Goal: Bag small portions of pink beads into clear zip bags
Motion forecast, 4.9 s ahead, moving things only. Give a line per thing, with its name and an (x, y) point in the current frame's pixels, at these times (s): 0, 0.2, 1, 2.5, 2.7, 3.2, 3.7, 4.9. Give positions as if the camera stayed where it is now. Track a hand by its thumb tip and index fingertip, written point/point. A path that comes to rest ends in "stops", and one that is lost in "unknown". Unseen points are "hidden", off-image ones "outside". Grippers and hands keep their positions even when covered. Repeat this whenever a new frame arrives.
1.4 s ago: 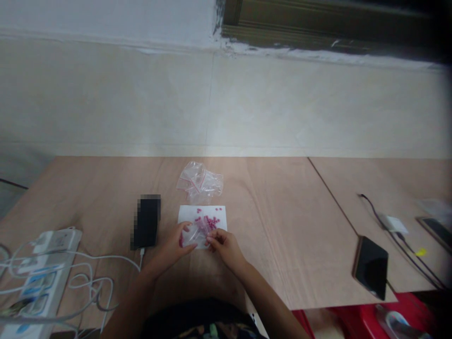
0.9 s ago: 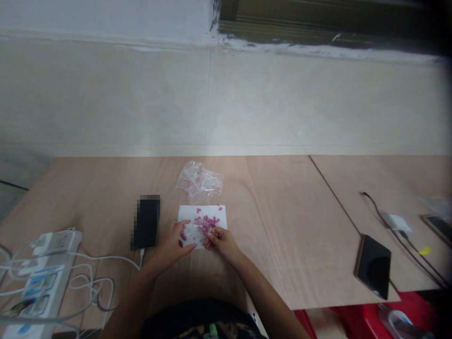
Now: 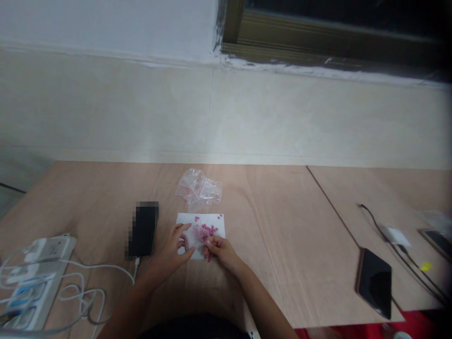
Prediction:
clear zip bag: (196, 237) (196, 235) (194, 234) (185, 237) (184, 235) (190, 233) (193, 239) (205, 261)
left hand: (193, 248)/(194, 229) (193, 246)/(194, 227) (187, 246)/(185, 226) (182, 245)/(180, 227) (182, 245)/(180, 227) (183, 243)/(177, 223) (190, 259)/(182, 240) (204, 244)/(204, 251)
right hand: (208, 242)/(208, 252) (208, 241)/(208, 251) (212, 238)/(207, 236) (216, 194)/(214, 191) (220, 195)/(218, 192) (217, 230)/(216, 225) (208, 239)/(211, 240) (212, 242)/(216, 246)

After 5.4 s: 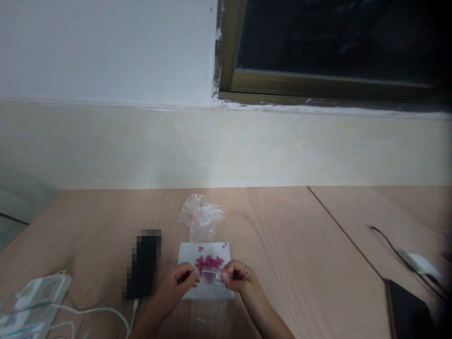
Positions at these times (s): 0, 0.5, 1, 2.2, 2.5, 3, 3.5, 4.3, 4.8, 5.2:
clear zip bag: (209, 294) (225, 207) stops
small clear zip bag: hidden (202, 233) (202, 233) (202, 233) (202, 233) (202, 233) (202, 233) (200, 233) (209, 299) (213, 316)
white paper tissue: (205, 269) (205, 269) (204, 270) (221, 274) stops
left hand: (201, 274)/(198, 287) (185, 273)/(186, 283) (180, 281)/(183, 267) (192, 290)/(200, 277) (192, 292)/(201, 280) (192, 295)/(201, 284) (191, 295)/(200, 286) (186, 240)/(188, 241) (182, 296)/(194, 298) (216, 312)/(207, 332)
right hand: (223, 276)/(230, 280) (237, 223)/(237, 222) (230, 271)/(228, 272) (253, 245)/(253, 240) (249, 251)/(247, 249) (235, 237)/(234, 234) (234, 251)/(230, 251) (241, 248)/(237, 264) (227, 301)/(227, 309) (206, 326)/(218, 333)

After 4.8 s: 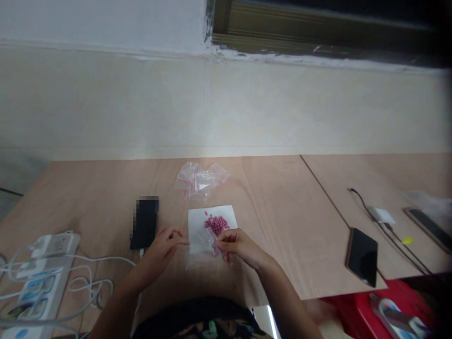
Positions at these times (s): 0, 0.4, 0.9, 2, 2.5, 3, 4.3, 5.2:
small clear zip bag: (202, 244) (206, 256) (206, 253) (198, 242) (197, 237) (199, 237) (194, 234) (197, 232)
left hand: (179, 244)/(189, 245) (208, 252)/(201, 266) (200, 252)/(190, 262) (200, 252)/(201, 230) (201, 249)/(203, 225) (204, 248)/(204, 225) (198, 245)/(198, 224) (202, 239)/(202, 220)
right hand: (217, 244)/(218, 250) (200, 262)/(210, 266) (214, 246)/(220, 252) (205, 239)/(204, 238) (234, 229)/(230, 228) (227, 229)/(227, 226) (211, 212)/(207, 213) (215, 221)/(215, 219)

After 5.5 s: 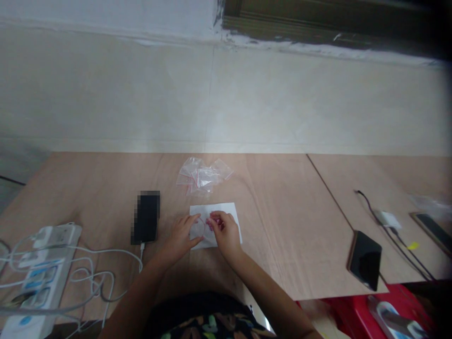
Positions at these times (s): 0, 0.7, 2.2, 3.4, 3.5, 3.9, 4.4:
small clear zip bag: (198, 228) (196, 227) (195, 227) (197, 221) (199, 223) (201, 229) (208, 231)
left hand: (201, 237)/(201, 217) (200, 236)/(200, 217) (199, 235)/(199, 217) (202, 229)/(193, 210) (199, 227)/(195, 213) (197, 222)/(197, 225) (203, 225)/(204, 229)
right hand: (210, 219)/(209, 216) (215, 212)/(213, 213) (203, 217)/(200, 219) (206, 223)/(205, 224) (211, 220)/(210, 223) (211, 225)/(211, 222) (210, 225)/(213, 227)

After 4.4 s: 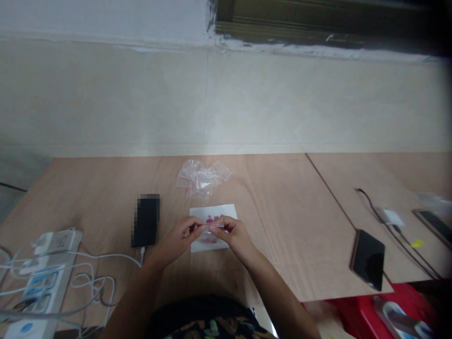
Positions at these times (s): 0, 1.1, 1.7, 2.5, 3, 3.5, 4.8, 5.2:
small clear zip bag: (208, 234) (260, 214) stops
small clear zip bag: hidden (201, 180) (201, 180) (206, 223) (203, 239) (199, 229) (197, 225) (198, 224)
left hand: (203, 228)/(204, 232) (187, 222)/(188, 226) (201, 184)/(200, 185) (208, 233)/(206, 234) (193, 235)/(191, 239) (201, 239)/(202, 222) (199, 234)/(198, 221) (200, 234)/(198, 221)
right hand: (210, 228)/(213, 230) (268, 197)/(269, 196) (208, 184)/(211, 178) (206, 230)/(205, 231) (215, 240)/(215, 244) (222, 213)/(222, 215) (212, 216)/(209, 215) (213, 216)/(212, 216)

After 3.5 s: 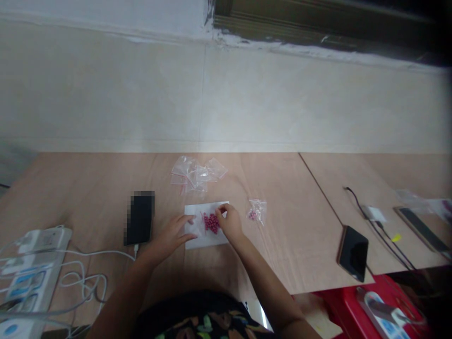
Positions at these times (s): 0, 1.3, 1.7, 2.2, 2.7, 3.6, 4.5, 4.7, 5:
right hand: (217, 211)/(217, 213) (207, 214)/(204, 213) (208, 213)/(206, 214) (211, 212)/(209, 212) (213, 212)/(212, 213) (207, 224)/(204, 226) (214, 214)/(212, 213) (217, 214)/(215, 215) (209, 216)/(207, 218)

